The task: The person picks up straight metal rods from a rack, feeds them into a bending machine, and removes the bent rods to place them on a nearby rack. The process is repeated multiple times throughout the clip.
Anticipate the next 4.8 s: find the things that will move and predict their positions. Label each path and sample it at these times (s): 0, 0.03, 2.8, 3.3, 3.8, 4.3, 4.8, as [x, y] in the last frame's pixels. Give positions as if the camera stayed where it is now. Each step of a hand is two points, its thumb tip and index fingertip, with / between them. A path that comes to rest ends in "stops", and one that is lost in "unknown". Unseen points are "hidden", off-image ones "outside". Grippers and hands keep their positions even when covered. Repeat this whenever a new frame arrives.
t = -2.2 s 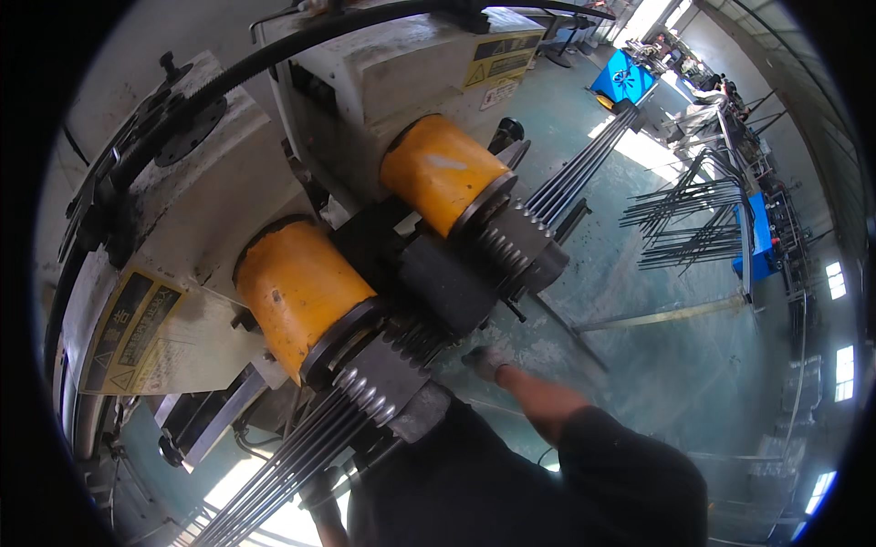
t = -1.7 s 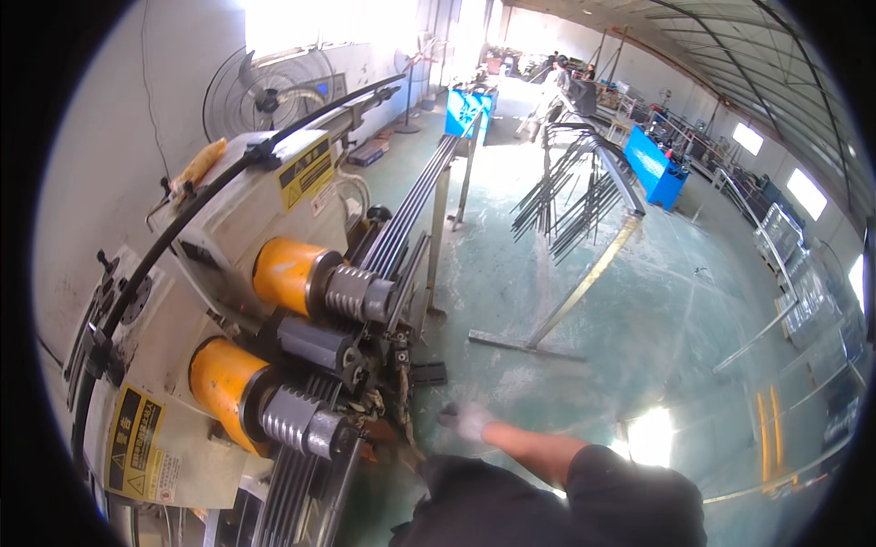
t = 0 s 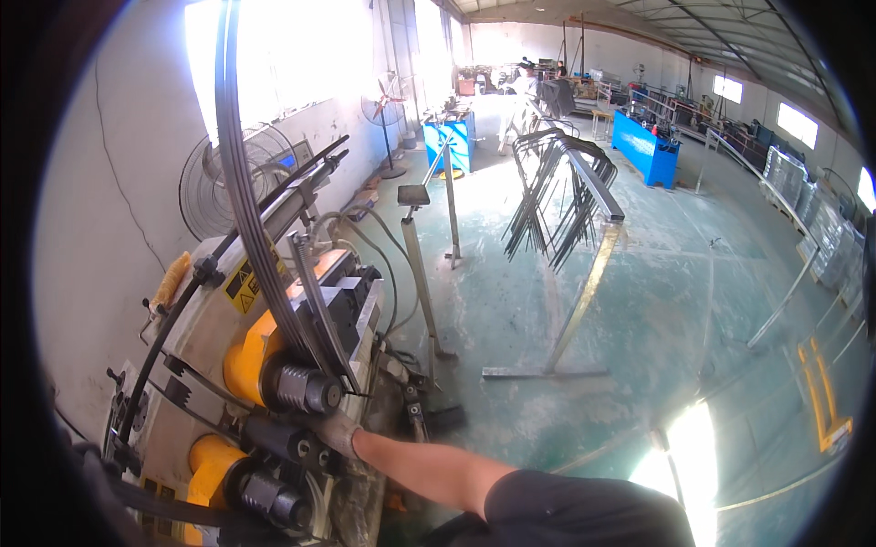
bundle of dark metal rods: [315, 421] [314, 421] [315, 433] [316, 439] [352, 437] [617, 332] [640, 206]
right hand: [294, 416]/[292, 407] [294, 417]/[293, 407] [302, 429]/[304, 422] [302, 436]/[302, 427] [333, 439]/[333, 435] [601, 326]/[598, 334] [628, 215]/[629, 216]

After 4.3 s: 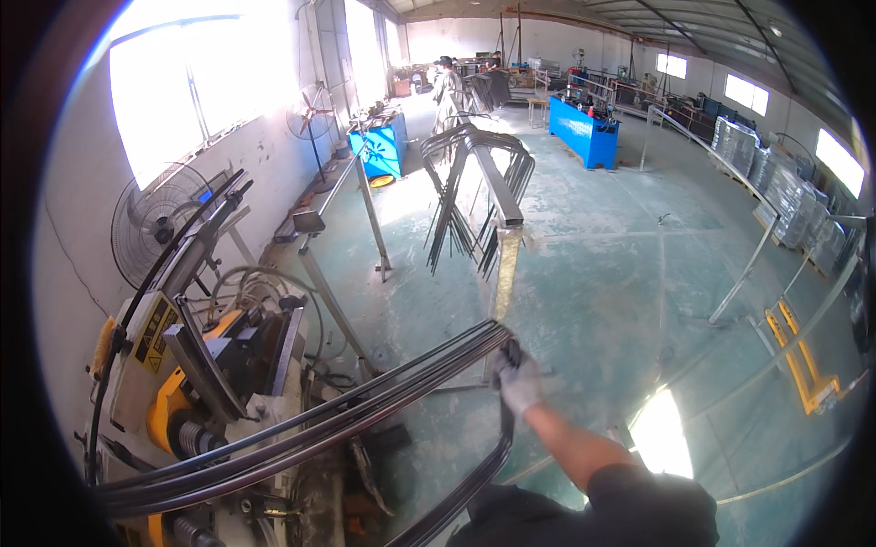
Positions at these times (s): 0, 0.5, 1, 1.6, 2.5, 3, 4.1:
bundle of dark metal rods: [509, 364] [538, 212] [514, 191] [490, 147] hidden hidden hidden
left hand: outside [435, 465]/[444, 454] [439, 318]/[437, 313] [461, 334]/[453, 334] [561, 538]/[554, 543] outside unknown
right hand: [497, 353]/[496, 361] [534, 215]/[537, 215] [511, 186]/[510, 189] [471, 157]/[475, 154] [417, 270]/[413, 268] outside/[465, 543] unknown

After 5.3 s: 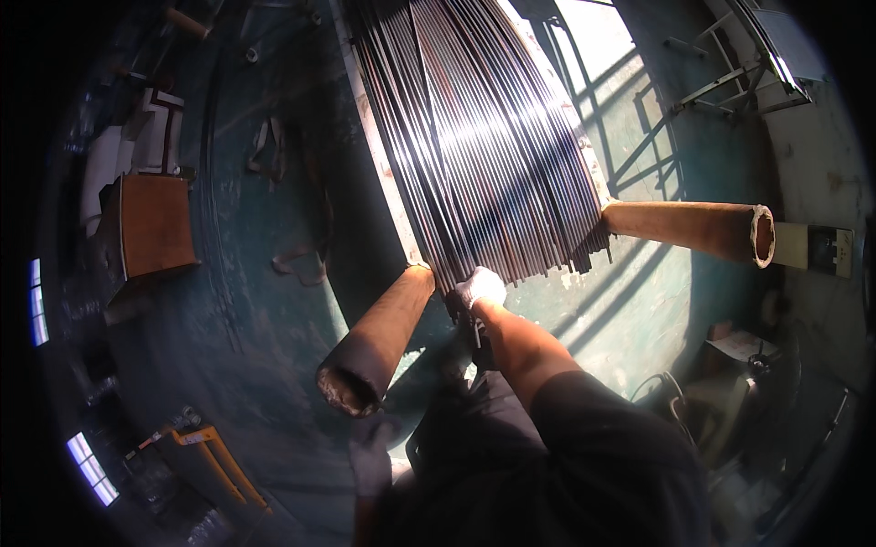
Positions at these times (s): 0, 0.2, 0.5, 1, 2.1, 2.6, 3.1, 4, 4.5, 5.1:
bundle of dark metal rods: [408, 130] [413, 133] [415, 140] [431, 156] [593, 537] outside outside outside outside outside
left hand: [388, 428]/[391, 422] [382, 428]/[386, 424] [401, 434]/[399, 424] [413, 432]/[409, 421] [591, 431]/[595, 436] [669, 541]/[663, 542] [752, 525]/[754, 520] [733, 546]/outside [736, 499]/[743, 493] [746, 494]/[748, 488]
right hand: [462, 286]/[473, 284] [458, 286]/[470, 283] [456, 289]/[466, 285] [467, 272]/[474, 282] outside outside outside outside outside outside

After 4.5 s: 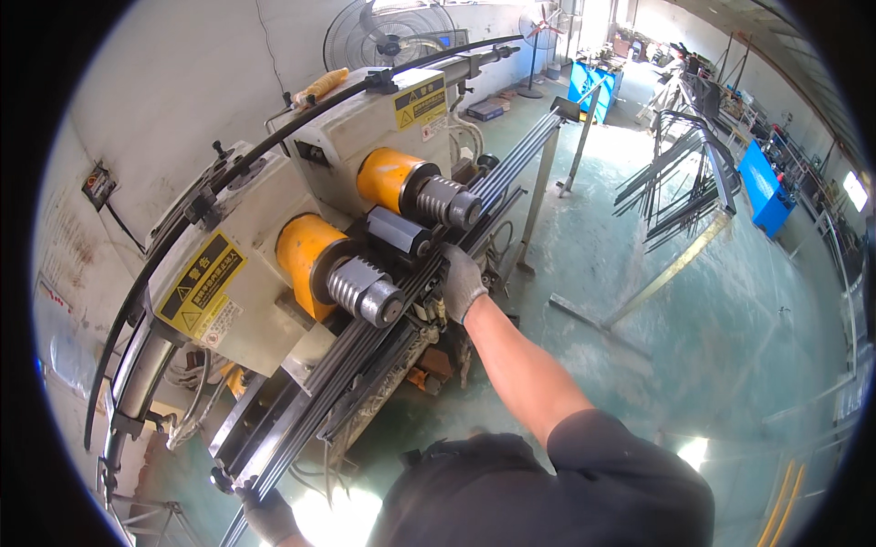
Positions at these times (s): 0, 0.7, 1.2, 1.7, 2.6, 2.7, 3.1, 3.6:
bundle of dark metal rods: [418, 280] [412, 281] [412, 281] [412, 282] [350, 362] [347, 372] [337, 371] [431, 327]
left hand: [251, 486]/[239, 472] [231, 469]/[231, 454] [268, 439]/[258, 427] [264, 451]/[253, 443] [217, 535]/[214, 525] [208, 542]/[206, 535] [224, 541]/[206, 536] outside
right hand: [441, 245]/[429, 244] [433, 248]/[425, 256] [430, 245]/[420, 259] [424, 259]/[425, 264] [510, 356]/[516, 350] [505, 372]/[510, 365] [495, 387]/[495, 375] [484, 409]/[487, 401]

